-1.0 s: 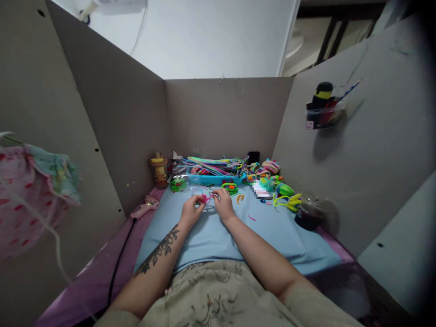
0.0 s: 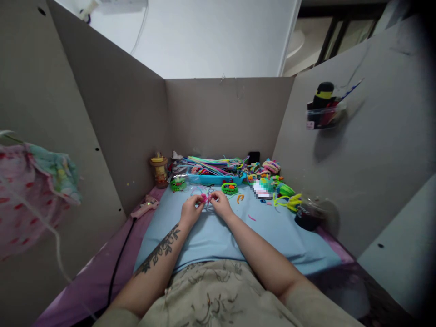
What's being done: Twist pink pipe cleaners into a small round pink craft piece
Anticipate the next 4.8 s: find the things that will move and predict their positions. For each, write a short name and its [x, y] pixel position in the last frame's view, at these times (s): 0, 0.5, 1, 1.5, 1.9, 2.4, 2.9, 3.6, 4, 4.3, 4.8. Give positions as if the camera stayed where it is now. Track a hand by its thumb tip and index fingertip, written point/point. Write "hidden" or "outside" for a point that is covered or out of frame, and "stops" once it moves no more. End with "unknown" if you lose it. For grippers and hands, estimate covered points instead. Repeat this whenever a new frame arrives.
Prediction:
pink and light blue pipe cleaner craft piece: [205, 198] [206, 199] [200, 194] [201, 195] [201, 196] [205, 198] [202, 197] [199, 196] [198, 195] [196, 194] [202, 199]
left hand: [203, 203]/[204, 202] [204, 203]/[204, 203] [201, 198]/[199, 198] [202, 198]/[200, 198] [201, 200]/[200, 200] [203, 203]/[204, 203] [201, 201]/[201, 200] [198, 199]/[199, 200] [198, 197]/[197, 198] [198, 196]/[191, 192] [203, 202]/[201, 200]
right hand: [211, 199]/[210, 199] [208, 200]/[211, 199] [209, 200]/[205, 196] [209, 202]/[202, 198] [209, 199]/[206, 197] [209, 198]/[207, 200] [211, 195]/[207, 197] [216, 190]/[218, 201] [204, 205]/[203, 200] [206, 203]/[203, 202] [214, 196]/[210, 197]

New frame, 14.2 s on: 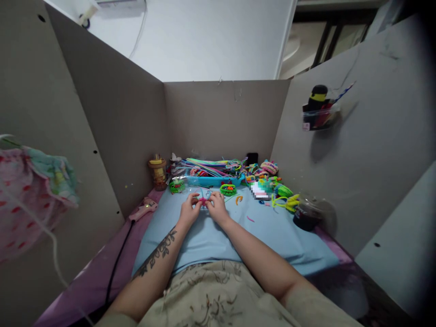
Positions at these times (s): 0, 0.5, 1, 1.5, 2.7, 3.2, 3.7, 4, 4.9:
right hand: [208, 201]/[207, 204] [211, 204]/[204, 201] [205, 203]/[202, 203] [209, 200]/[206, 201] [208, 198]/[208, 200] [207, 198]/[207, 200] [208, 198]/[210, 198] [209, 198]/[214, 194] [209, 198]/[208, 198]

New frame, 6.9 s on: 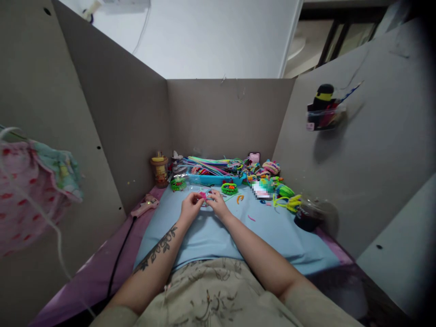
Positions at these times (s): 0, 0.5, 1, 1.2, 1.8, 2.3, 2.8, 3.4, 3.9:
left hand: [204, 199]/[202, 199] [203, 199]/[199, 197] [203, 200]/[201, 198] [203, 201]/[200, 198] [202, 202]/[200, 197] [201, 197]/[195, 194] [198, 196]/[191, 194] [203, 202]/[199, 199] [205, 205]/[202, 202]

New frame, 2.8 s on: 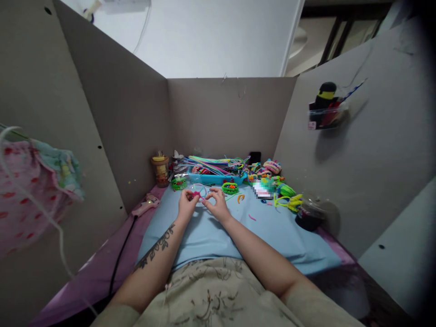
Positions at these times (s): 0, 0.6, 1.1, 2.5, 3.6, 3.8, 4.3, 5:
pink and light blue pipe cleaner craft piece: [197, 194] [202, 199] [203, 201] [204, 197] stops
left hand: [199, 195]/[192, 194] [204, 201]/[200, 199] [205, 204]/[203, 202] [206, 201]/[201, 192] [207, 201]/[202, 194] [207, 202]/[202, 195] [206, 200]/[202, 194] [202, 197]/[198, 192]

